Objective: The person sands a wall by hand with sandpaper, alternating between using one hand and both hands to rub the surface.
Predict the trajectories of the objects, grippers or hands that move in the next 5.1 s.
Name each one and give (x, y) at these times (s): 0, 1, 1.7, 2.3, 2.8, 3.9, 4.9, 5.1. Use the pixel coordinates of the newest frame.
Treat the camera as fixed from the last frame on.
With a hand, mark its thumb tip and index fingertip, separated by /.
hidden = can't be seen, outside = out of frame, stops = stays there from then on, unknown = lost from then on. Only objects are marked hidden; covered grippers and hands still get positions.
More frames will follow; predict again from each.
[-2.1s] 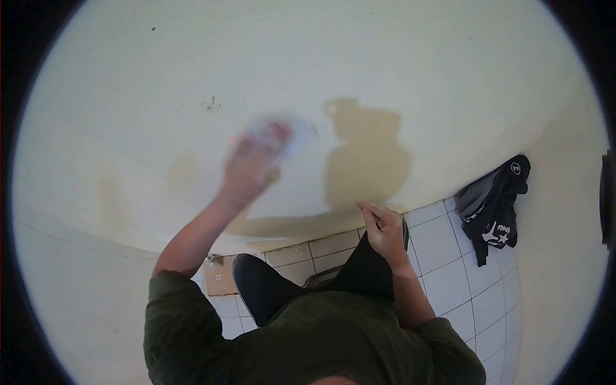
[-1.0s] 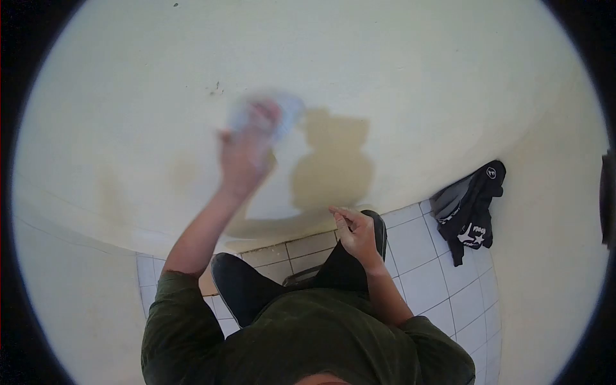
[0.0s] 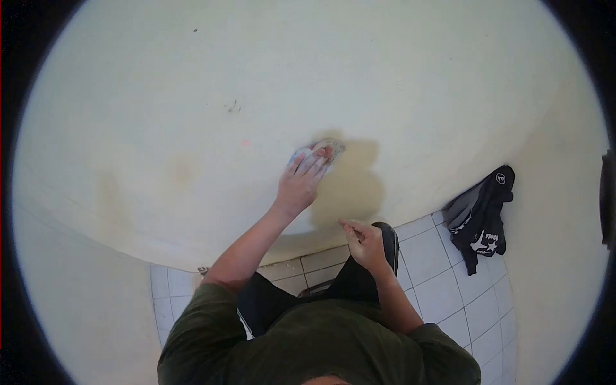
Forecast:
sandpaper piece with pale printed backing: (318, 157) (279, 117) (284, 126) (279, 106) (288, 120) (312, 196) (314, 248) (296, 244)
left hand: (311, 180)/(326, 159) (311, 129)/(290, 103) (316, 140)/(298, 113) (312, 119)/(293, 91) (315, 136)/(301, 106) (319, 210)/(322, 190) (297, 243)/(306, 243) (278, 243)/(293, 238)
right hand: (347, 229)/(343, 223) (344, 224)/(340, 219) (350, 220)/(346, 214) (352, 218)/(347, 211) (356, 222)/(352, 215) (356, 223)/(352, 218) (310, 253)/(305, 239) (298, 251)/(288, 240)

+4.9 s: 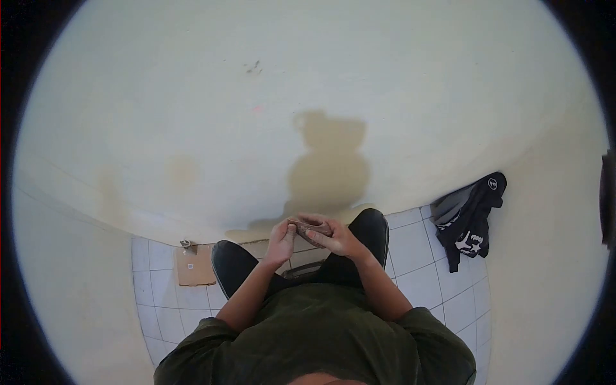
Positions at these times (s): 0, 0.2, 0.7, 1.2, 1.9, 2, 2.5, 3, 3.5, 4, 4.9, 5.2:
sandpaper piece with pale printed backing: (312, 230) (293, 224) (315, 152) (363, 155) (371, 155) (358, 158) (278, 161) (286, 152) (335, 146) (213, 181) (216, 181) (317, 158)
left hand: (293, 223)/(302, 223) (273, 221)/(288, 217) (240, 229)/(262, 218) (220, 232)/(246, 225) (222, 235)/(250, 235) (217, 236)/(246, 234) (214, 242)/(235, 235) (214, 235)/(235, 229) (216, 238)/(236, 230) (209, 246)/(228, 238) (207, 250)/(204, 227) (208, 247)/(211, 228)
right hand: (309, 234)/(303, 219) (296, 232)/(285, 219) (291, 157)/(312, 143) (349, 146)/(376, 144) (364, 150)/(385, 141) (349, 151)/(372, 146) (269, 179)/(260, 161) (261, 161)/(281, 143) (322, 159)/(334, 137) (211, 196)/(202, 181) (215, 196)/(209, 177) (308, 174)/(311, 153)

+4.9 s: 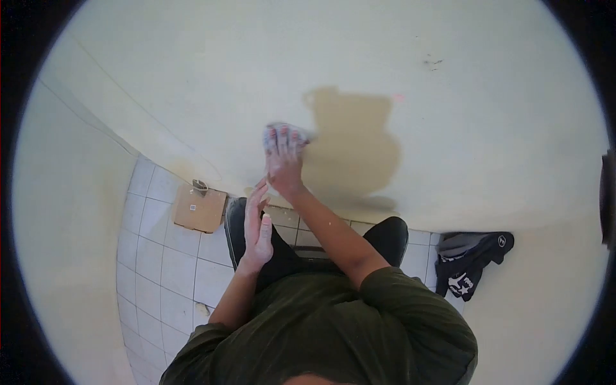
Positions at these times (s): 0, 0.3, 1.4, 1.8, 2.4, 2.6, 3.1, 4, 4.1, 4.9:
sandpaper piece with pale printed backing: (287, 138) (401, 161) (256, 138) (246, 136) (245, 141) (224, 146) (211, 143) (212, 145) (223, 142) (293, 142)
left hand: (266, 215)/(266, 186) (262, 211)/(268, 188) (280, 147)/(254, 128) (267, 125)/(234, 124) (258, 141)/(234, 133) (224, 139)/(209, 142) (216, 136)/(203, 138) (217, 141)/(210, 137) (230, 138)/(217, 135) (308, 155)/(296, 131)
right hand: (277, 152)/(282, 130) (385, 172)/(399, 154) (290, 166)/(278, 143) (328, 205)/(321, 178) (318, 207)/(311, 180) (323, 209)/(317, 185) (328, 215)/(322, 191) (334, 215)/(330, 193) (336, 211)/(333, 189) (339, 210)/(337, 191)

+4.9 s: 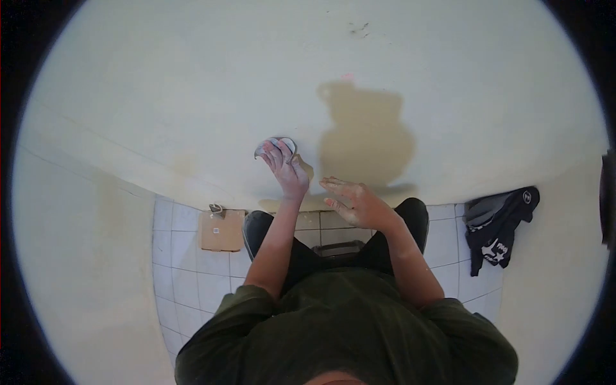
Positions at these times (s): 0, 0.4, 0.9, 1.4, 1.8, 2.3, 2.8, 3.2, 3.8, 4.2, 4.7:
sandpaper piece with pale printed backing: (276, 149) (279, 149) (298, 154) (250, 155) (273, 152) (270, 164) (342, 156) (380, 191) (338, 203) (332, 191) (332, 146)
left hand: (294, 157)/(276, 139) (295, 155)/(275, 139) (298, 159)/(290, 142) (274, 160)/(254, 147) (291, 158)/(270, 145) (288, 160)/(264, 152) (350, 170)/(349, 151) (368, 181)/(373, 177) (325, 200)/(330, 197) (301, 199)/(300, 184) (301, 200)/(301, 185)
right hand: (330, 203)/(325, 185) (314, 215)/(309, 200) (331, 219)/(324, 203) (340, 218)/(332, 198) (350, 215)/(346, 199) (386, 216)/(382, 203) (385, 209)/(382, 192) (382, 204)/(377, 186) (346, 211)/(341, 200) (342, 203)/(334, 185) (325, 159)/(315, 143)

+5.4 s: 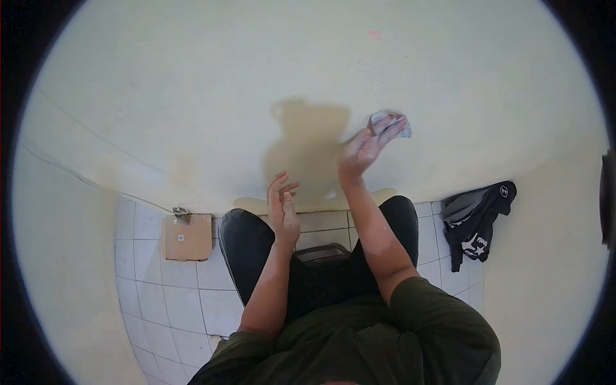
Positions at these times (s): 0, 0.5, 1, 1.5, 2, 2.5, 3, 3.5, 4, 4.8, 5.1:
sandpaper piece with pale printed backing: (390, 125) (307, 119) (310, 122) (439, 112) (392, 118) (346, 127) (427, 129) (338, 132) (411, 138) (375, 140) (411, 122)
left hand: (287, 191)/(286, 174) (288, 191)/(286, 174) (292, 189)/(283, 170) (289, 191)/(274, 169) (291, 191)/(275, 170) (288, 187)/(275, 167) (300, 192)/(309, 178) (299, 191)/(307, 176) stops
right hand: (350, 128)/(361, 106) (302, 142)/(293, 120) (321, 142)/(306, 123) (411, 104)/(437, 95) (359, 128)/(362, 111) (345, 151)/(338, 131) (403, 121)/(427, 116) (329, 155)/(333, 135) (373, 138)/(382, 122) (354, 152)/(363, 133) (368, 128)/(376, 109)

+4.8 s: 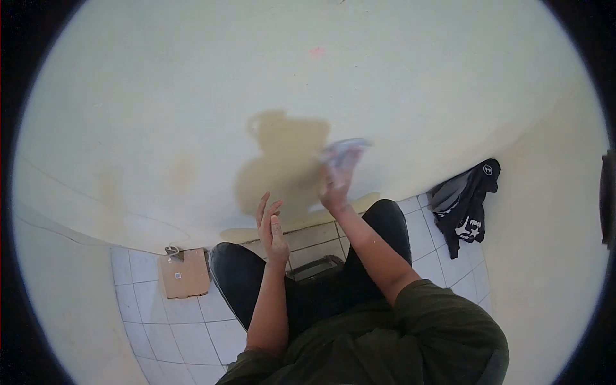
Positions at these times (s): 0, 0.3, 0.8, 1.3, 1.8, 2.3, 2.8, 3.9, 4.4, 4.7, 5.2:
sandpaper piece with pale printed backing: (345, 153) (376, 129) (299, 156) (339, 131) (390, 118) (308, 152) (314, 152) (322, 159) (358, 99) (295, 150) (367, 133)
right hand: (326, 169)/(331, 149) (335, 143)/(340, 123) (301, 175)/(289, 159) (327, 151)/(327, 128) (355, 126)/(365, 107) (315, 162)/(304, 149) (312, 170)/(296, 158) (315, 168)/(300, 162) (328, 115)/(341, 84) (288, 165)/(270, 155) (337, 145)/(342, 126)

